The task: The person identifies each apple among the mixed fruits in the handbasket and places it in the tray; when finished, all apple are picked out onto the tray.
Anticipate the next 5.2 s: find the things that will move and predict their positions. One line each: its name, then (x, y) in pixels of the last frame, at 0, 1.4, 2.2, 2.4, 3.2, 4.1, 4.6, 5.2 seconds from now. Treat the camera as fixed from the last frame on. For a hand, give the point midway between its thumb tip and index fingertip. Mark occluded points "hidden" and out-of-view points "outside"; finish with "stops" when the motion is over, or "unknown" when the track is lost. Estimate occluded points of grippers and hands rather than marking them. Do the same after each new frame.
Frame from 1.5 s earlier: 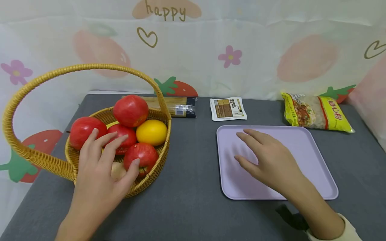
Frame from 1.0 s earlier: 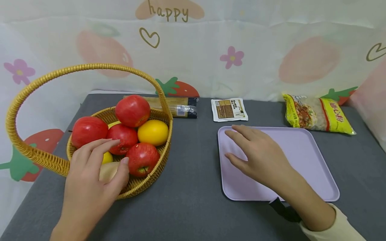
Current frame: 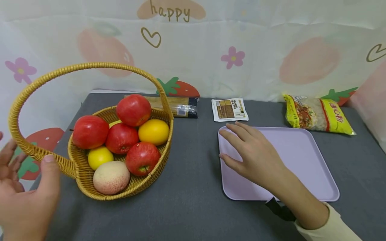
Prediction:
red apple: (134, 110) (134, 110) (134, 110) (134, 110) (130, 108) (134, 113) (134, 115) (136, 120)
left hand: (37, 145) (71, 154) (80, 157) stops
right hand: (217, 142) (184, 133) (142, 135) (135, 127) (127, 110) (130, 114) (130, 115) (135, 125)

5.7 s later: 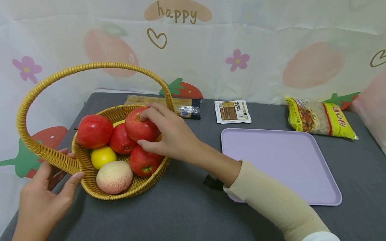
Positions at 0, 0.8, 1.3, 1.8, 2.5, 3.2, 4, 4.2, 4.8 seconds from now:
red apple: (142, 125) (153, 134) (160, 140) (172, 141) (195, 135) (217, 131) (230, 128) (231, 128) (236, 127)
right hand: (142, 131) (153, 140) (159, 147) (171, 147) (192, 140) (211, 135) (223, 131) (224, 131) (230, 132)

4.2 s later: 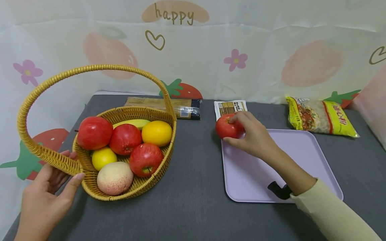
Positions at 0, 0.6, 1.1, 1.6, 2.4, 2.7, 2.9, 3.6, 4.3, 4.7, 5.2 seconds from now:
red apple: (230, 127) (235, 127) (234, 133) stops
red apple: (146, 160) (146, 160) (146, 160) (146, 160) (146, 160) (146, 160) (146, 160) (143, 164) (135, 158) stops
right hand: (224, 131) (230, 132) (230, 138) (232, 137) (188, 143) (169, 150) (155, 155) (140, 166) (129, 155) (132, 151) (133, 155)

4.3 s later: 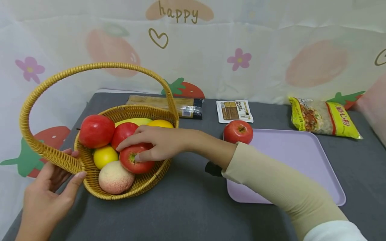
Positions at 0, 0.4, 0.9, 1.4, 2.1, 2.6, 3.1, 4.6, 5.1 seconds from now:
red apple: (138, 157) (135, 154) (136, 155) (138, 155) (143, 152) (149, 150) (153, 145) (169, 151) (183, 153)
right hand: (131, 154) (134, 150) (135, 154) (136, 153) (141, 150) (146, 148) (150, 144) (167, 150) (179, 151)

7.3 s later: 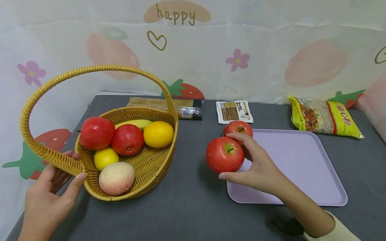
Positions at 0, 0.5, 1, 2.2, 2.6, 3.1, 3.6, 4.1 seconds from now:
red apple: (225, 155) (230, 155) (237, 154) (264, 142) (267, 136) (270, 134) (272, 138) (269, 139)
right hand: (218, 153) (223, 152) (230, 151) (255, 140) (259, 134) (262, 130) (264, 133) (261, 135)

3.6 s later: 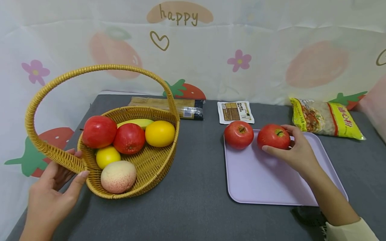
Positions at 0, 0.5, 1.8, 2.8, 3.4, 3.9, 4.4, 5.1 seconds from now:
right hand: (265, 134) (262, 136) (250, 133) (153, 134) (133, 140) (124, 133) (123, 140) (123, 139)

